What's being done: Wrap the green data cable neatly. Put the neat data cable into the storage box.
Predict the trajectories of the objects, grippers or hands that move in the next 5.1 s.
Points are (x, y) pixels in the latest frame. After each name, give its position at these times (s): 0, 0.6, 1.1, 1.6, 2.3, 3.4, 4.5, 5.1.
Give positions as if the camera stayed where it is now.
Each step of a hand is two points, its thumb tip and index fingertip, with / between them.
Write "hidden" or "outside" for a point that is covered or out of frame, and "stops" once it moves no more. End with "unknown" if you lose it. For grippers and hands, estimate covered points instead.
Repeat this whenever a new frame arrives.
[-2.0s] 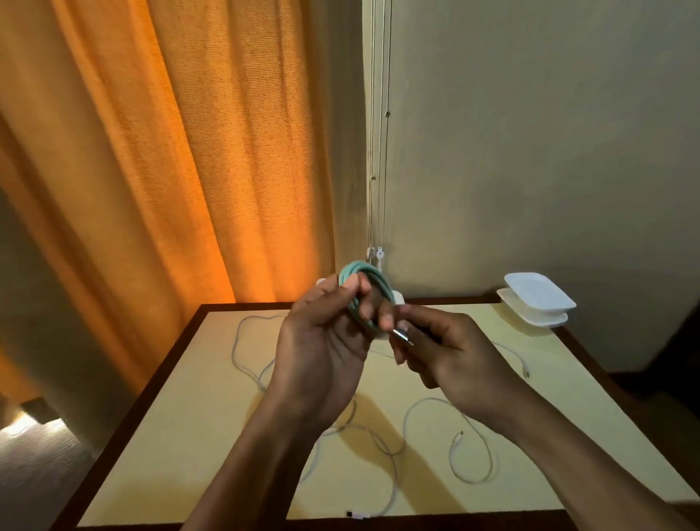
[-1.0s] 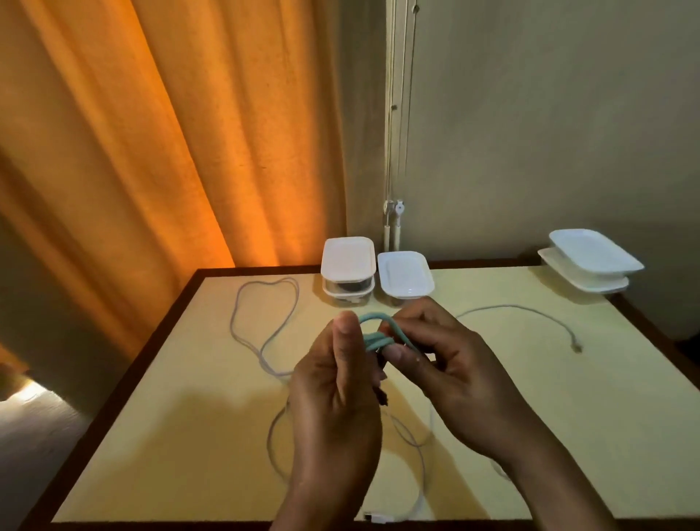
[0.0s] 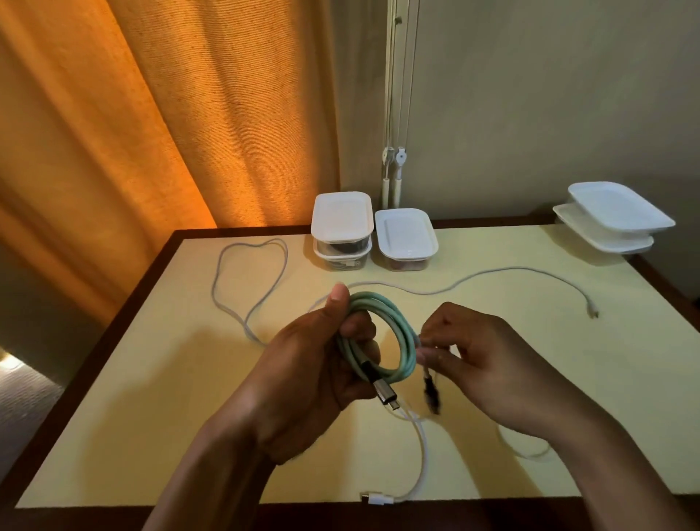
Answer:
green data cable: (380, 334) (390, 330) (379, 318) (375, 314) (353, 292) (403, 316) (536, 322) (530, 317)
left hand: (346, 284)/(352, 333) (356, 291)/(369, 340) (344, 286)/(375, 324) (341, 285)/(355, 327) (338, 302)/(355, 298) (394, 335)/(406, 348) (532, 310)/(521, 340) (510, 292)/(515, 298)
right hand: (414, 346)/(407, 361) (412, 323)/(395, 317) (354, 412)/(364, 332) (377, 365)/(375, 359) (426, 346)/(404, 326) (429, 326)/(428, 309) (548, 321)/(551, 339) (615, 294)/(614, 290)

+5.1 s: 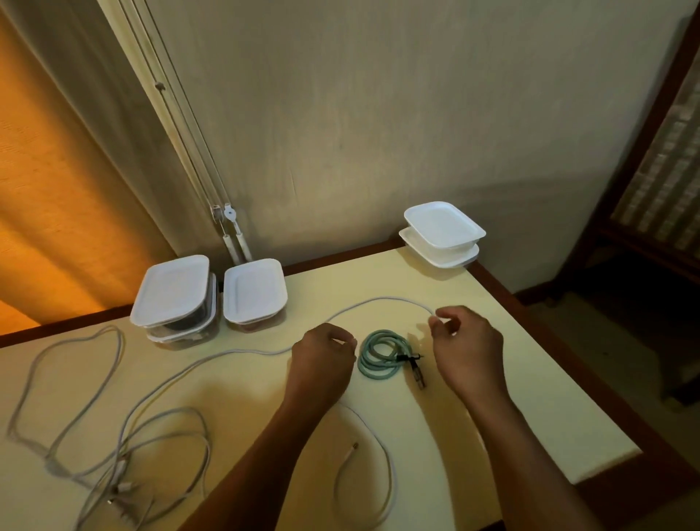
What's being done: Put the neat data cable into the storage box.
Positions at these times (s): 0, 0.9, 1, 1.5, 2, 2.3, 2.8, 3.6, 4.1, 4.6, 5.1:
green data cable: (386, 355) (386, 355) (386, 355) (386, 355) (386, 355) (386, 355) (386, 355) (386, 355) (386, 355) (386, 355) (367, 346)
clear plastic storage box: (443, 241) (340, 263) (298, 323) (125, 490) (112, 420) (126, 443) (93, 506) outside (171, 483) (223, 419) (260, 416)
white box lid: (444, 224) (344, 235) (288, 288) (96, 458) (79, 438) (62, 451) (41, 499) outside outside (395, 475) (350, 493)
left hand: (349, 336)/(354, 341) (328, 319)/(291, 274) (305, 360)/(264, 271) (202, 503)/(125, 389) (197, 488)/(122, 417) (210, 500)/(130, 421) (61, 443)/(166, 400) (101, 446)/(192, 451) (219, 526)/(158, 398) (217, 458)/(176, 373) (266, 471)/(217, 402)
right hand: (436, 317)/(439, 311) (395, 265)/(385, 252) (370, 314)/(352, 296) outside/(125, 436) outside/(104, 424) (76, 489)/(114, 431) outside/(133, 485) (148, 523)/(129, 484) (205, 431)/(187, 500) (479, 354)/(478, 385) (348, 379)/(367, 355)

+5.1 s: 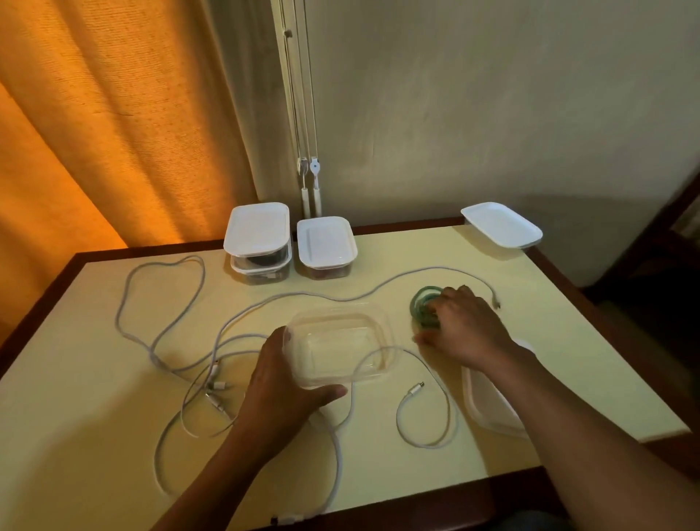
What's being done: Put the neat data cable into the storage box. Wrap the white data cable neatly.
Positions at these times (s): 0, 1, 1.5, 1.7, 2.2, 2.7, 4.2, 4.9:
green data cable: (429, 307) (332, 307) (301, 347) (299, 361) (303, 365) (299, 353) (248, 358) (21, 400)
clear plastic storage box: (339, 346) (302, 352) (275, 363) (286, 368) (302, 366) (299, 356) (224, 362) (3, 412)
thin white data cable: (388, 348) (388, 348) (388, 348) (388, 348) (388, 348) (388, 348) (388, 348) (294, 376)
left hand: (346, 390)/(302, 329) (327, 380)/(279, 318) (326, 379)/(282, 315) (295, 347)/(295, 333) (296, 381)/(284, 368) (310, 360)/(311, 361) (267, 387)/(277, 391) (51, 445)/(65, 429)
right hand: (414, 331)/(430, 313) (349, 317)/(343, 311) (325, 374)/(317, 374) (332, 382)/(324, 367) (403, 363)/(419, 348) (387, 334)/(374, 330) (338, 322)/(363, 308) (275, 374)/(284, 405)

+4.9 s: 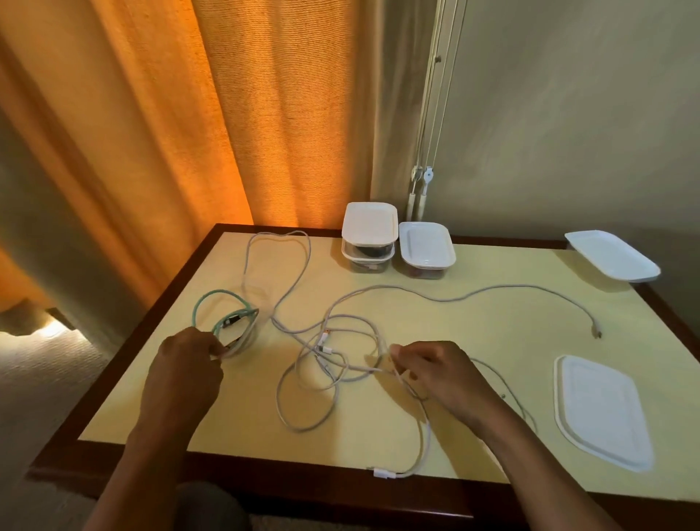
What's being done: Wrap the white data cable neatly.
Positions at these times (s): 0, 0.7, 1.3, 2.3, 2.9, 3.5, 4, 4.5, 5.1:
green data cable: (227, 319) (207, 331) stops
clear plastic storage box: (230, 322) (215, 338) stops
thick white data cable: (297, 335) (321, 351) (318, 326) (338, 301) (354, 338) (385, 165) outside outside hidden
white data cable: (454, 299) (454, 299) (454, 299) (454, 299) (454, 299) (454, 299) (454, 299) (498, 279) (539, 262)
thin white data cable: (392, 356) (466, 306) (534, 338) (419, 328) (509, 299) (498, 390) stops
left hand: (214, 362)/(224, 352) (342, 375)/(321, 340) (308, 297)/(307, 315) (323, 299)/(324, 272) (348, 338)/(351, 323) (366, 138)/(362, 133) outside outside outside
right hand: (391, 346)/(393, 374) (483, 314)/(478, 316) (568, 308)/(565, 310) (431, 337)/(426, 317) (535, 301)/(538, 288) (415, 290)/(446, 237) (376, 124)/(439, 80) outside outside

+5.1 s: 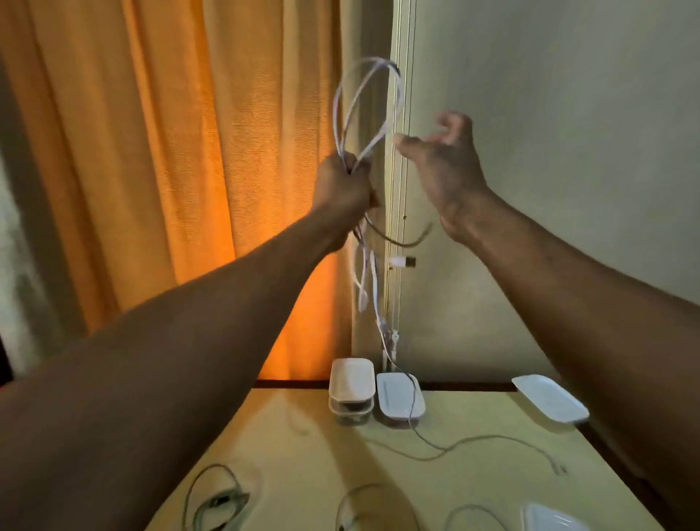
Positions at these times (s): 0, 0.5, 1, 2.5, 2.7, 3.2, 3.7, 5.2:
thick white data cable: (355, 170) (327, 222) (304, 263) outside stops
white data cable: (437, 447) (388, 357) (455, 459) (470, 445) stops
thin white data cable: (448, 517) (448, 517) (448, 517) (438, 312) (418, 354) (436, 389) (417, 402) (372, 478)
right hand: (398, 138)/(429, 123) (382, 350)/(385, 381) (469, 415)/(474, 398) (463, 284)/(457, 293) (454, 374)/(452, 373) (429, 346)/(412, 341) (426, 350)/(412, 355) (379, 491)/(378, 512)

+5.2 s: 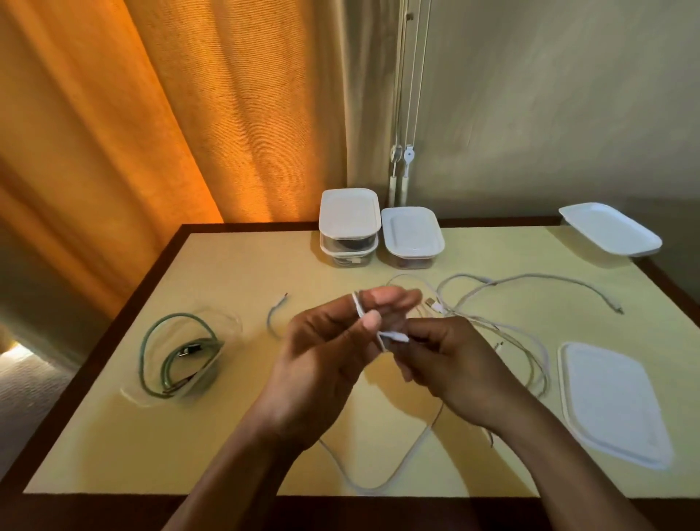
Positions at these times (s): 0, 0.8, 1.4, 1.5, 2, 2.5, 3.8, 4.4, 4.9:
thin white data cable: (377, 328) (416, 367) (380, 350) (393, 369) (384, 319) (388, 329) (398, 360) (404, 374) (401, 374)
left hand: (382, 319)/(409, 298) (419, 386)/(444, 403) (373, 354)/(405, 341) (383, 391)/(423, 382) (371, 326)/(429, 290) (340, 277)/(424, 309) (399, 369)/(413, 381) (415, 376)/(431, 383) (403, 374)/(410, 400)
right hand: (386, 340)/(386, 367) (433, 309)/(425, 302) (409, 366)/(408, 364) (420, 351)/(420, 344) (415, 342)/(419, 365) (431, 366)/(425, 365) (418, 396)/(412, 387) (426, 360)/(410, 361) (420, 368)/(418, 364)

